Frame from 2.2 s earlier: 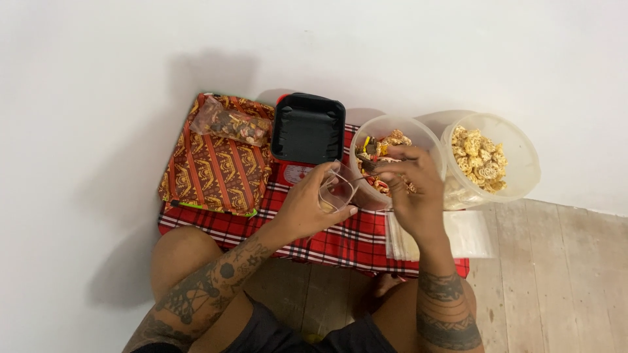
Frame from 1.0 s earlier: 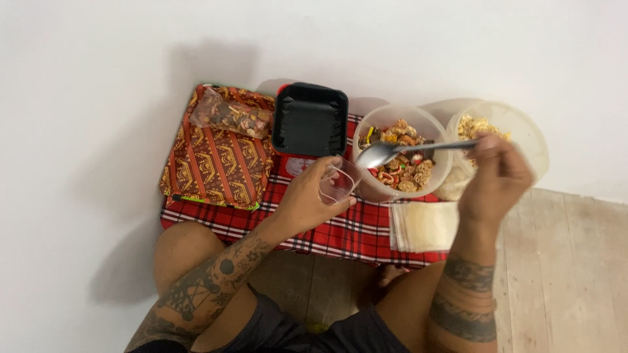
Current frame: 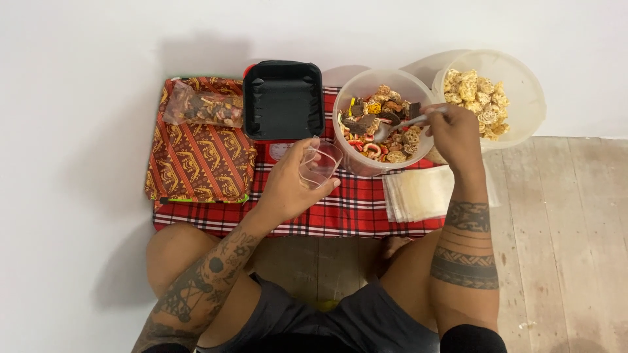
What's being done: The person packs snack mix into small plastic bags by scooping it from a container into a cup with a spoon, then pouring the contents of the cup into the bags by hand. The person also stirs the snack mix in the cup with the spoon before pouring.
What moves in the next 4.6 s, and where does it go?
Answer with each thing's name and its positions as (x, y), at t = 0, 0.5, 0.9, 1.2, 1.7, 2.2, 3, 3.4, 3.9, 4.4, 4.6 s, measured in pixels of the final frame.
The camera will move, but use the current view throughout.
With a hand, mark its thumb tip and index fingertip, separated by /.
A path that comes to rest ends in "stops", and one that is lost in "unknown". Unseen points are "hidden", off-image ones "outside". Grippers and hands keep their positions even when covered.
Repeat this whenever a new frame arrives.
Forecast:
clear plastic snack bag: (319, 165) (320, 166) (319, 166) (320, 167) (321, 169) (322, 170) (324, 171) (324, 172) (324, 175) stops
metal spoon: (404, 124) (423, 116) (430, 111) (407, 120) (427, 120) (402, 118) (408, 118) (405, 121) (414, 114) (367, 142) (324, 176)
left hand: (337, 184)/(317, 143) (338, 185)/(319, 142) (339, 186)/(319, 142) (339, 187)/(320, 143) (338, 189)/(321, 144) (337, 189)/(321, 145) (338, 192)/(322, 146) (338, 193)/(324, 148) (339, 195)/(324, 149) (341, 193)/(321, 156) (338, 193)/(321, 157)
right hand: (432, 114)/(421, 114) (439, 108)/(430, 108) (456, 103)/(446, 105) (417, 115)/(413, 116) (459, 103)/(448, 104) (416, 116)/(405, 116) (422, 114)/(413, 114) (423, 111)/(416, 114) (447, 101)/(431, 104) (396, 124)/(386, 129) (333, 172)/(329, 167)

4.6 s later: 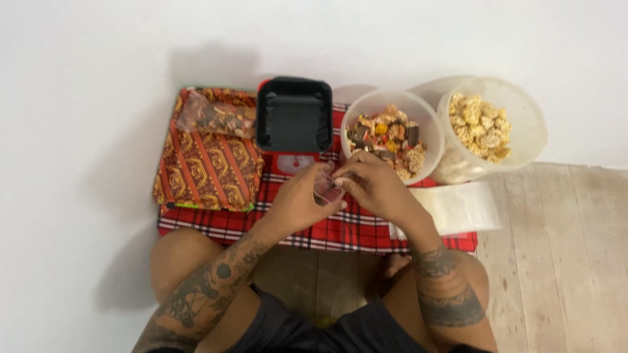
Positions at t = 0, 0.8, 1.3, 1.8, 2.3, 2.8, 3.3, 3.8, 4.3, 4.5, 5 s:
clear plastic snack bag: (327, 187) (329, 183) (326, 178) (328, 182) (342, 182) (331, 178) (330, 180) (333, 182) (328, 180) stops
metal spoon: (332, 186) (344, 170) (338, 170) (338, 170) (362, 165) (352, 165) (344, 170) (346, 172) (339, 178) (349, 168) (347, 169)
left hand: (345, 204)/(329, 168) (342, 197)/(332, 158) (343, 195)/(322, 149) (346, 204)/(323, 145) (337, 205)/(333, 164) (332, 196)/(326, 159) (338, 199)/(328, 162) (346, 204)/(329, 163) (343, 201)/(329, 161) stops
right hand: (341, 183)/(337, 178) (366, 162)/(352, 161) (348, 164)/(339, 164) (348, 163)/(340, 162) (390, 151)/(384, 148) (371, 157)/(365, 155) (366, 164)/(361, 159) (362, 164)/(356, 162) (351, 176)/(344, 177) (374, 161)/(365, 160) (373, 162)/(367, 159)

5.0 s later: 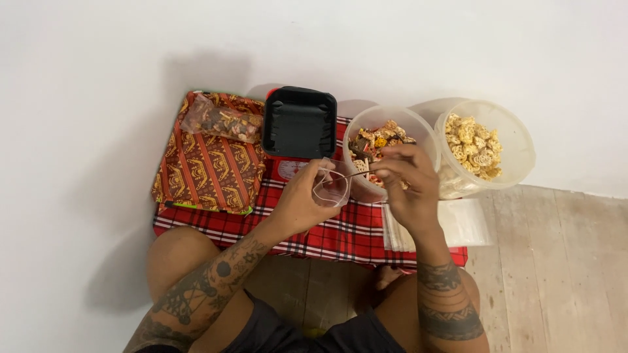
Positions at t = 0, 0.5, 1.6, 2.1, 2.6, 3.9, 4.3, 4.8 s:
metal spoon: (351, 175) (348, 175) (349, 177) (341, 183) (335, 181) (338, 187) (406, 149) (396, 152)
right hand: (377, 169)/(371, 167) (365, 171)/(356, 170) (364, 171)/(356, 171) (355, 181)/(347, 179) (347, 180)/(340, 178) (346, 190)/(340, 187) (466, 141)/(457, 140) (409, 147)/(407, 148)

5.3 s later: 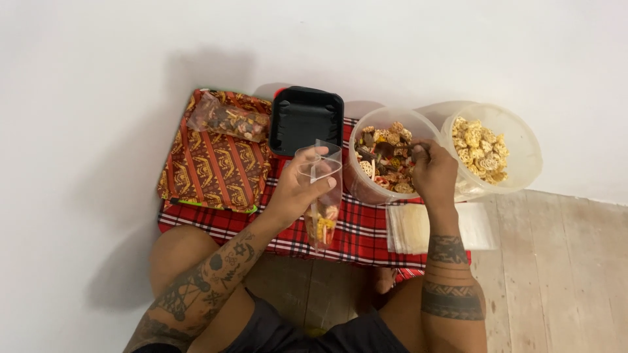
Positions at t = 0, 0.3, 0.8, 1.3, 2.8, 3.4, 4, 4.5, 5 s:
clear plastic snack bag: (323, 199) (324, 203) (322, 200) (318, 200) (337, 192) stops
metal spoon: (400, 148) (408, 149) (404, 151) (428, 147) (431, 151) (347, 190) (340, 187) (348, 185) (358, 186)
left hand: (333, 182)/(326, 150) (336, 184)/(332, 152) (338, 182)/(331, 150) (322, 172)/(327, 156) (344, 211)/(333, 175) (347, 208)/(332, 174) (345, 209)/(333, 167) (348, 212)/(341, 172) (349, 215)/(342, 171)
right hand: (417, 149)/(411, 147) (424, 148)/(419, 146) (413, 151)/(409, 149) (450, 148)/(444, 142) (464, 146)/(459, 141) (362, 186)/(354, 184) (353, 187)/(343, 185) (365, 181)/(360, 178) (373, 183)/(368, 183)

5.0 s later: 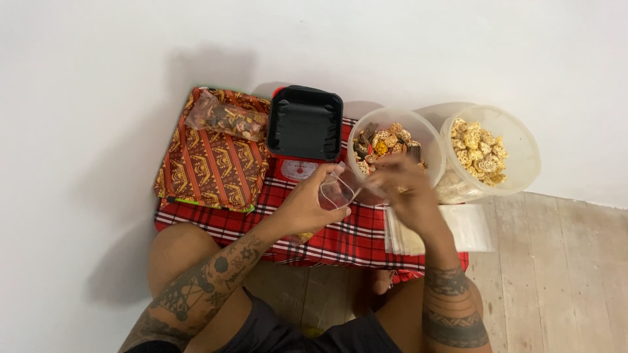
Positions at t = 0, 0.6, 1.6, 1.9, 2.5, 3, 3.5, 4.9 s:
clear plastic snack bag: (336, 192) (332, 191) (332, 188) (331, 189) (352, 222) (350, 193) (345, 187) (341, 190)
metal spoon: (357, 186) (354, 181) (353, 175) (337, 179) (374, 192) (370, 172) (370, 168) (354, 181)
left hand: (347, 215)/(341, 171) (347, 210)/(338, 166) (337, 203)/(331, 157) (340, 206)/(333, 158) (338, 255)/(357, 211) (344, 224)/(345, 190) (338, 208)/(338, 180) (338, 204)/(337, 184)
right hand: (372, 183)/(367, 183) (374, 174)/(369, 173) (385, 163)/(381, 159) (344, 178)/(338, 181) (395, 174)/(387, 177) (415, 160)/(409, 159) (413, 158)/(407, 156) (367, 178)/(364, 176)

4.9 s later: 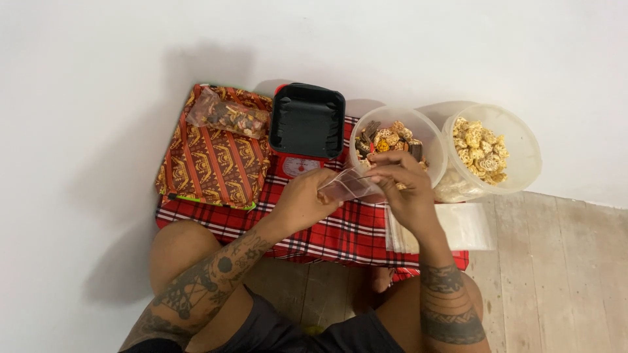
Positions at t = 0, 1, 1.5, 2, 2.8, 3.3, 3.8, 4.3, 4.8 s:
clear plastic snack bag: (342, 187) (340, 189) (339, 190) (341, 191) (343, 192) (346, 194) (335, 213) (339, 209) (343, 207)
left hand: (339, 201)/(338, 181) (336, 203)/(336, 185) (335, 205)/(337, 185) (337, 206)/(336, 185) (341, 208)/(341, 185) (354, 215)/(344, 185) (331, 168)/(341, 198) (337, 172)/(335, 202) (338, 177)/(339, 202)
right hand: (368, 175)/(365, 173) (363, 182)/(358, 179) (359, 181)/(356, 178) (359, 181)/(354, 180) (389, 167)/(383, 165) (390, 170)/(382, 170) (392, 168)/(385, 167) (381, 172)/(377, 171) (376, 176)/(371, 174)

